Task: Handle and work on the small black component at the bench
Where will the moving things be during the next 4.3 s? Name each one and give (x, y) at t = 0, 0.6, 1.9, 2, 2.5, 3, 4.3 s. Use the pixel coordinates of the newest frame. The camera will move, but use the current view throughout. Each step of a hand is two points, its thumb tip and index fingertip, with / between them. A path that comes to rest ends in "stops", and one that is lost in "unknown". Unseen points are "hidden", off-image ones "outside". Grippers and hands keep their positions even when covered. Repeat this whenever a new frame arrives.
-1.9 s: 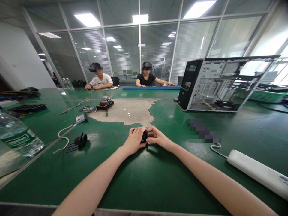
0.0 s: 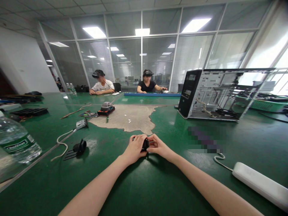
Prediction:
right hand: (147, 150)/(149, 141) (147, 150)/(148, 141) (148, 148)/(149, 141) (148, 144)/(148, 141) (148, 147)/(149, 141) (148, 150)/(149, 141) (147, 145)/(148, 140)

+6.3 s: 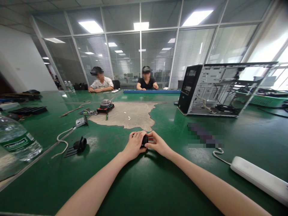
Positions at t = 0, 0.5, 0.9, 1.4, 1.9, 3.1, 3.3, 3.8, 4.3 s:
right hand: (146, 145)/(147, 138) (146, 140)/(146, 137) (146, 140)/(146, 136) (146, 140)/(146, 137) (146, 142)/(147, 138) (146, 139)/(146, 137) stops

